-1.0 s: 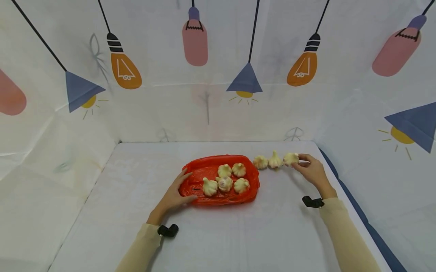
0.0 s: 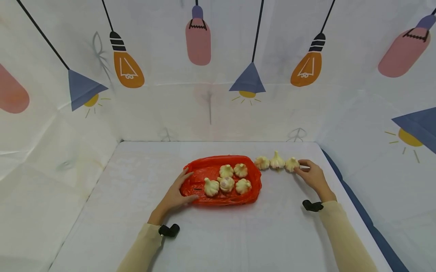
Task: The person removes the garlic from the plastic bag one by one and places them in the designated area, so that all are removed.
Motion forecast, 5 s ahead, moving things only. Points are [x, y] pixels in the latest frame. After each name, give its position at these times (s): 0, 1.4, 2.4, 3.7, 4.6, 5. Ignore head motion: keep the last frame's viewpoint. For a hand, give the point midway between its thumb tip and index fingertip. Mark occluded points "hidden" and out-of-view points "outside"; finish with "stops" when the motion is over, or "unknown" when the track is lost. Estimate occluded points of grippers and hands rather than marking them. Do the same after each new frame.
right hand: [299, 166] [297, 161] [245, 165] [209, 185] [209, 189] [208, 190]

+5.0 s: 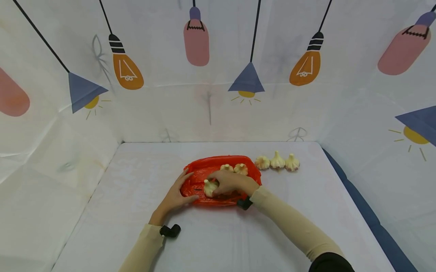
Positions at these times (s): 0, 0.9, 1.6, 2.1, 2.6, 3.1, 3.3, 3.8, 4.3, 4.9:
white garlic bulb: [211, 188] [220, 175] [246, 157] [266, 154] [280, 156] [288, 159] [292, 160] [301, 160] [307, 162] [310, 161]
right hand: [209, 190] [220, 178] [249, 159] [269, 155] [285, 157] [293, 161] [298, 160] [306, 162] [312, 163] [316, 161]

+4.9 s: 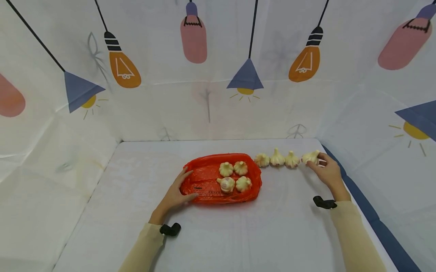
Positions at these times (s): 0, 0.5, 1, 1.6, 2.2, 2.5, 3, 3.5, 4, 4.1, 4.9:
right hand: [315, 158] [313, 158] [312, 159] [312, 159] [312, 158] [309, 153] [281, 150] [258, 156] [243, 165] [241, 166] [227, 177]

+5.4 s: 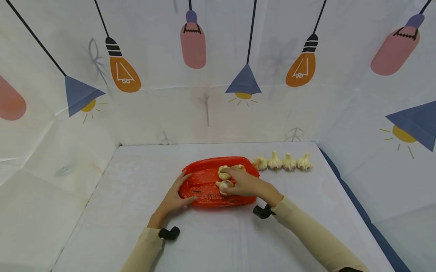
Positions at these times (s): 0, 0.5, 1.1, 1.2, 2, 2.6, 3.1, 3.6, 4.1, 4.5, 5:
white garlic bulb: [225, 187] [224, 188] [221, 190] [219, 189] [212, 187] [215, 186] [218, 185] [223, 179] [237, 168] [252, 160] [267, 161]
right hand: [222, 182] [219, 185] [217, 190] [216, 190] [212, 189] [217, 190] [219, 188] [224, 182] [240, 170] [256, 161] [271, 163]

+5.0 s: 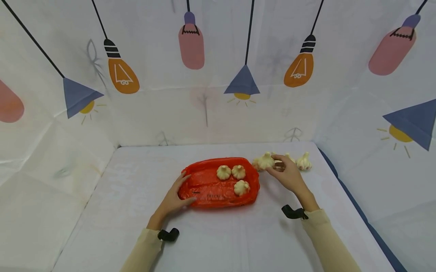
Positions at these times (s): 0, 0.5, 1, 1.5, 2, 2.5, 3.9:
white garlic bulb: [266, 162] [269, 167] [267, 173] [266, 176] stops
right hand: [270, 163] [273, 170] [271, 175] stops

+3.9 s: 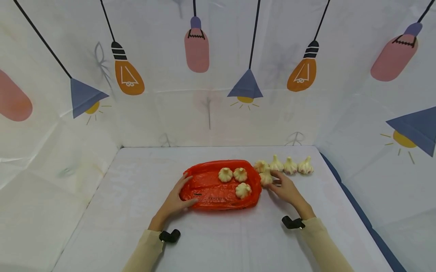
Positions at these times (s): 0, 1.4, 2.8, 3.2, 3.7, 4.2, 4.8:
white garlic bulb: [225, 175] [225, 175] [215, 178] [213, 177] stops
right hand: [270, 180] [255, 161] [216, 178] [213, 178] stops

